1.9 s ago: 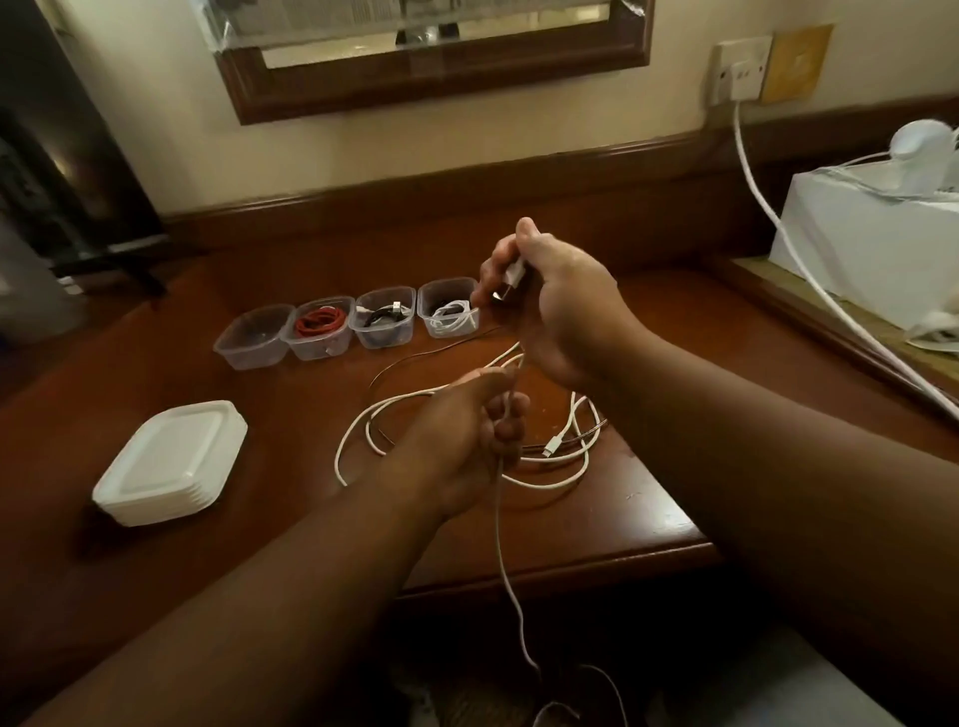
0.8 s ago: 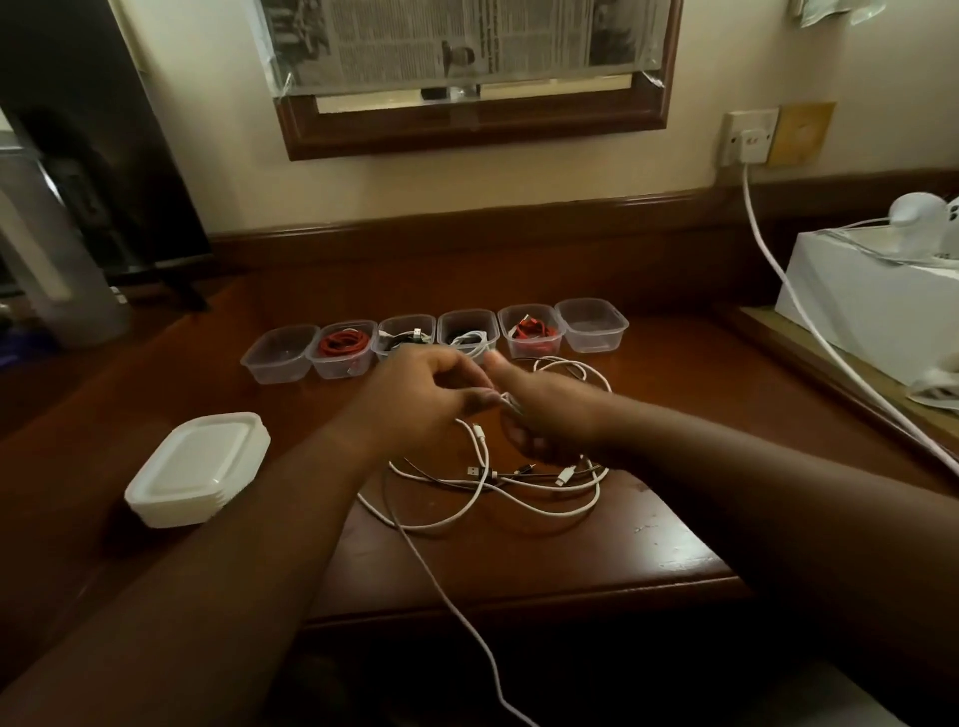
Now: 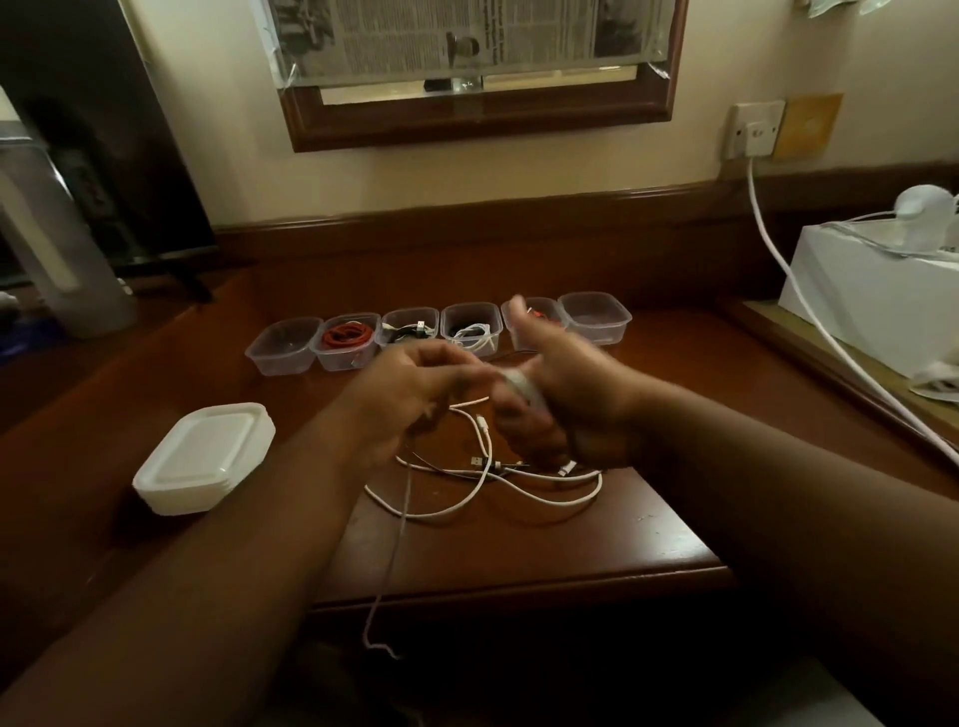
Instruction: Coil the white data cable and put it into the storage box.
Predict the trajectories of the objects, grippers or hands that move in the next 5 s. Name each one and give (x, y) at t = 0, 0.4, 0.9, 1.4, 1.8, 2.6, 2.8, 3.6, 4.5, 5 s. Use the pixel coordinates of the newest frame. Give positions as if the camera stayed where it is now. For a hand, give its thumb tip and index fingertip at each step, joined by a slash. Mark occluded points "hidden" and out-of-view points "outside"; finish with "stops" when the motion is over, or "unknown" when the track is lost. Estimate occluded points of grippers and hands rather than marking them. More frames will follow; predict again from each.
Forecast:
white data cable: (518, 387) (553, 290) (539, 338) (516, 401) (488, 334) (505, 345) (512, 369) (503, 364) (510, 354) (509, 357)
left hand: (494, 371)/(490, 377) (517, 395)/(530, 409) (502, 365)/(517, 386) (514, 384)/(484, 395) (483, 322)/(502, 325) (525, 359)/(505, 333) (527, 382)/(517, 331) (528, 338)/(518, 354) (479, 330)/(502, 331) (510, 356)/(520, 355)
right hand: (513, 300)/(512, 405) (494, 292)/(514, 351) (564, 256)/(539, 290) (486, 337)/(516, 421) (541, 263)/(540, 324) (509, 290)/(506, 373) (506, 316)/(519, 416) (520, 321)/(497, 356) (522, 326)/(515, 349) (515, 336)/(514, 354)

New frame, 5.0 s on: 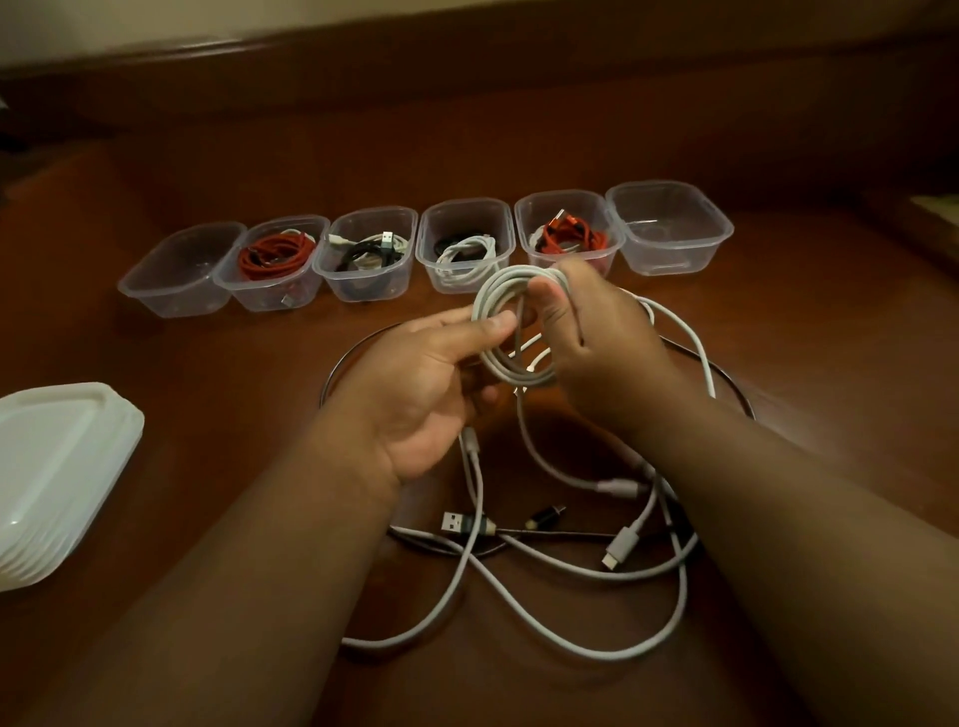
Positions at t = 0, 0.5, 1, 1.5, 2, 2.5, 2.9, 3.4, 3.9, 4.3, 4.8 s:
white data cable: (520, 322) (516, 327) (514, 329) (533, 311) (564, 275) (552, 276) (518, 287) (512, 304) (544, 256) (520, 269) (511, 290)
left hand: (521, 324)/(542, 325) (518, 356)/(534, 302) (486, 330)/(493, 270) (481, 310)/(497, 291) (452, 305)/(489, 304) (493, 289)/(540, 287) (507, 308)/(525, 286) (504, 345)/(515, 280) (501, 304)/(503, 308) (513, 310)/(493, 301) (505, 335)/(528, 316)
right hand: (534, 277)/(531, 311) (523, 289)/(536, 308) (516, 300)/(534, 311) (539, 277)/(543, 283) (587, 229)/(569, 281) (594, 234)/(562, 283) (536, 258)/(518, 288) (536, 266)/(531, 310) (578, 242)/(553, 276) (541, 267)/(513, 298) (538, 276)/(505, 293)

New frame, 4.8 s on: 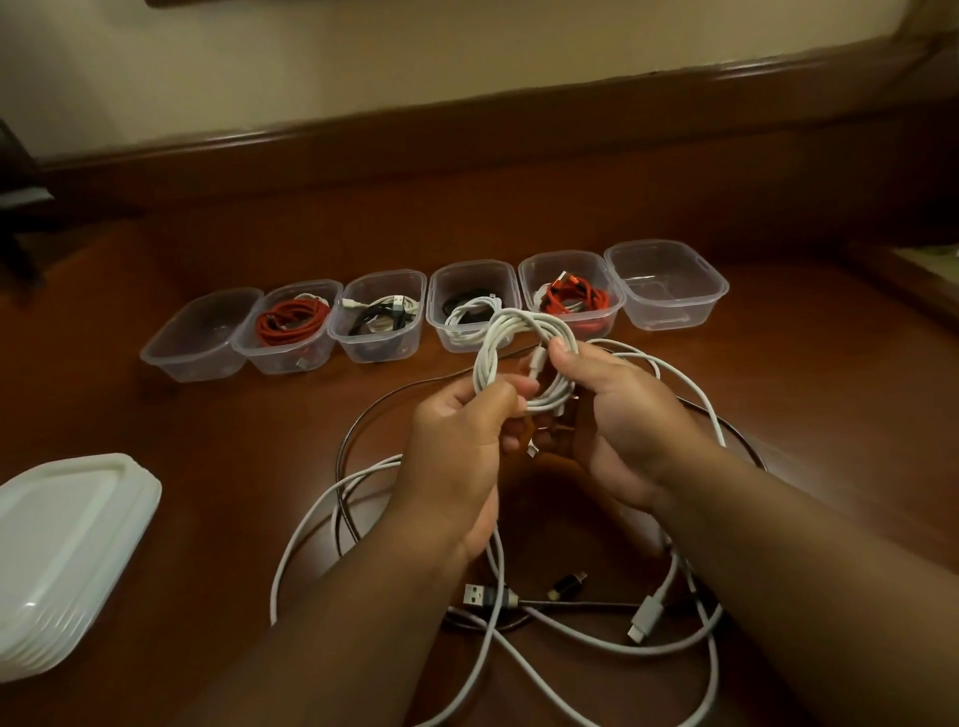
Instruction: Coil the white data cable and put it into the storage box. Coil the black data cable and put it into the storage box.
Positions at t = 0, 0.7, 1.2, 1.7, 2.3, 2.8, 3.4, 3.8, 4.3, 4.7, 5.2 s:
white data cable: (524, 360) (547, 370) (541, 411) (547, 388) (636, 313) (677, 237) (645, 272) (667, 294) stops
black data cable: (545, 604) (545, 604) (545, 604) (545, 604) (545, 604) (545, 604) (545, 604) (545, 604) (786, 468) (925, 541) (769, 307)
left hand: (519, 401)/(542, 385) (551, 409)/(538, 362) (522, 384)/(525, 366) (514, 358)/(518, 346) (586, 320)/(594, 293) (652, 315)/(656, 273) (660, 321)/(666, 276) (613, 396)/(610, 401) (604, 515)/(597, 498) (640, 471)/(628, 438) (666, 312)/(622, 208)
right hand: (548, 343)/(517, 361) (539, 377)/(539, 372) (552, 397)/(533, 397) (573, 364)/(554, 358) (665, 288)/(658, 288) (689, 211)/(703, 205) (652, 250)/(667, 244) (654, 319)/(677, 344) (779, 479)/(775, 472) (863, 404)/(836, 395) (803, 312)/(755, 274)

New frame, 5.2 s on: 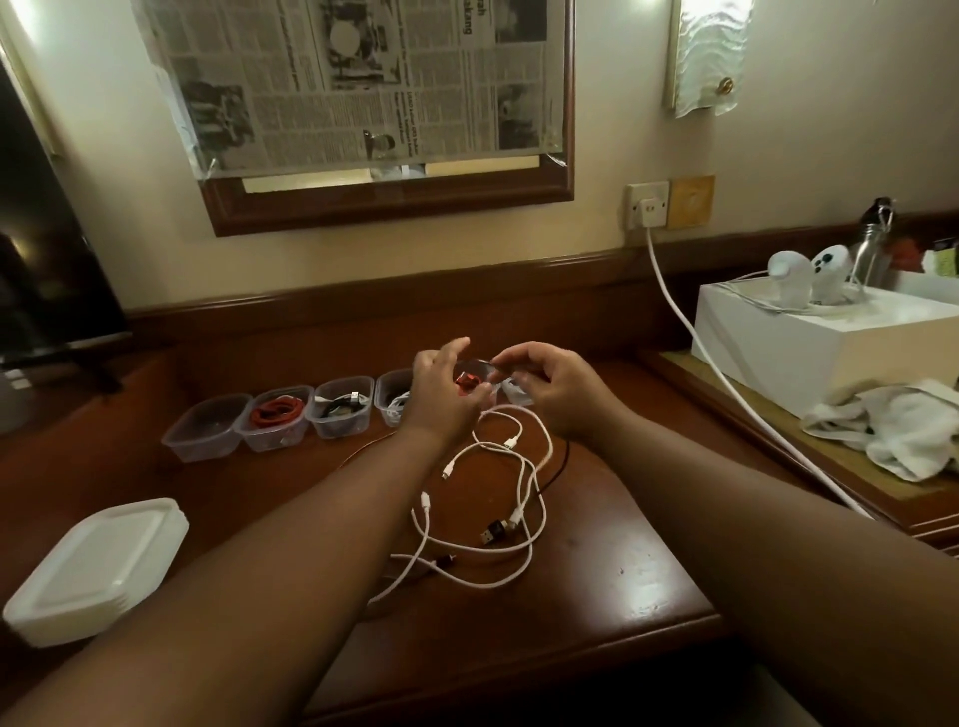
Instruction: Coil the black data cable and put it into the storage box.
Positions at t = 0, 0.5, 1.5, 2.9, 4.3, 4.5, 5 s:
black data cable: (498, 372) (478, 340) (433, 337) (497, 358) (387, 486) (443, 496) (403, 466)
left hand: (486, 382)/(465, 339) (418, 352)/(415, 373) (391, 324)/(410, 317) (433, 462)/(447, 486) (389, 393)/(416, 427) (434, 463)/(457, 496) (403, 449)/(412, 478)
right hand: (518, 375)/(495, 361) (526, 339)/(523, 360) (406, 364)/(428, 339) (476, 356)/(482, 364) (386, 442)/(424, 490) (431, 348)/(431, 371) (404, 428)/(452, 496)

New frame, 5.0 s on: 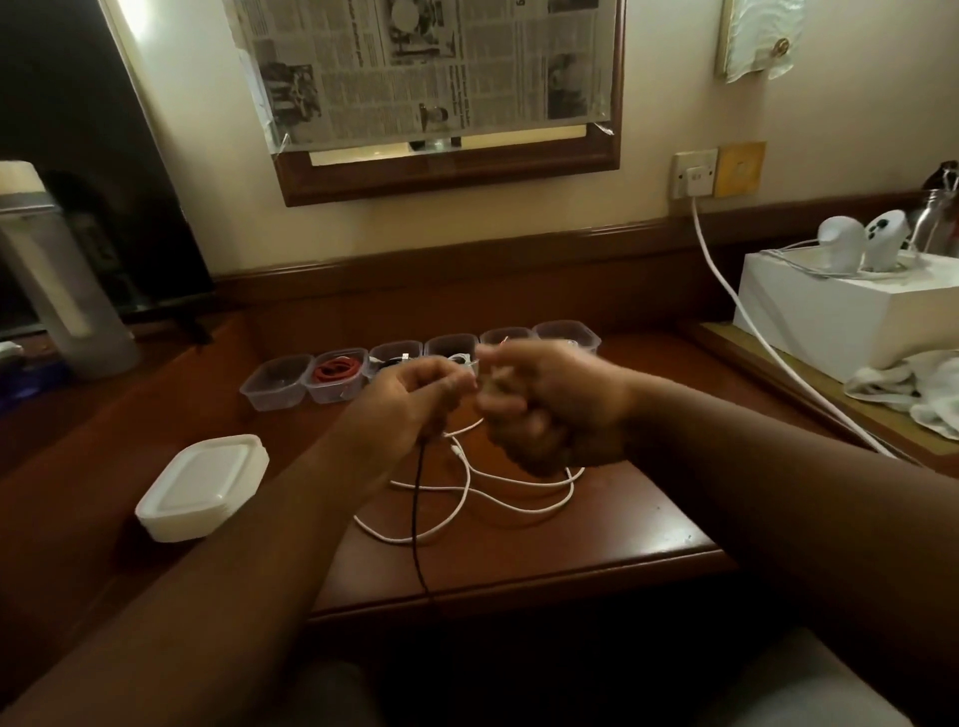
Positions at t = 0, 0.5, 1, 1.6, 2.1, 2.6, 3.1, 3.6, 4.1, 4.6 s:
black data cable: (472, 387) (487, 408) (516, 357) (520, 342) (507, 372) (497, 369) (509, 367) (489, 384) (480, 386) (505, 369)
left hand: (474, 370)/(481, 395) (476, 408)/(485, 415) (495, 418)/(514, 426) (494, 416)/(516, 424) (497, 342)/(511, 384) (495, 319)/(513, 337) (504, 319)/(518, 345) (482, 340)/(494, 360) (478, 347)/(483, 366) (480, 361)/(493, 353)
right hand: (476, 350)/(520, 401) (470, 381)/(512, 430) (463, 384)/(520, 405) (454, 373)/(513, 402) (469, 339)/(538, 392) (476, 308)/(524, 351) (501, 312)/(493, 347) (490, 356)/(471, 370) (493, 377)/(469, 379) (518, 351)/(506, 359)

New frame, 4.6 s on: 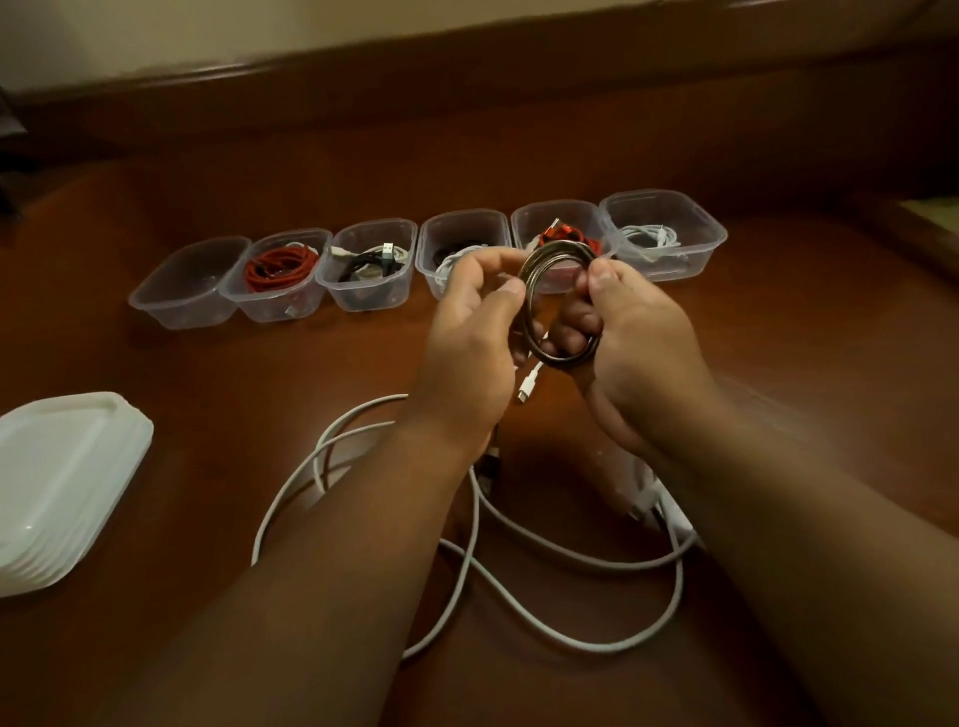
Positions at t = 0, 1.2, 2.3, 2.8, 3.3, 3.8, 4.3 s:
black data cable: (559, 303) (551, 301) (559, 263) (541, 276) (536, 287) (542, 300) (546, 298)
left hand: (507, 285)/(536, 267) (548, 319)/(536, 266) (498, 283)/(513, 284) (518, 296)/(524, 275) (539, 295)/(523, 266) (544, 329)/(558, 311) (536, 351)/(556, 311)
right hand: (589, 264)/(564, 283) (584, 264)/(558, 295) (608, 253)/(584, 267) (583, 264)/(554, 273) (577, 273)/(551, 280) (579, 280)/(563, 279) (578, 277)/(561, 279)

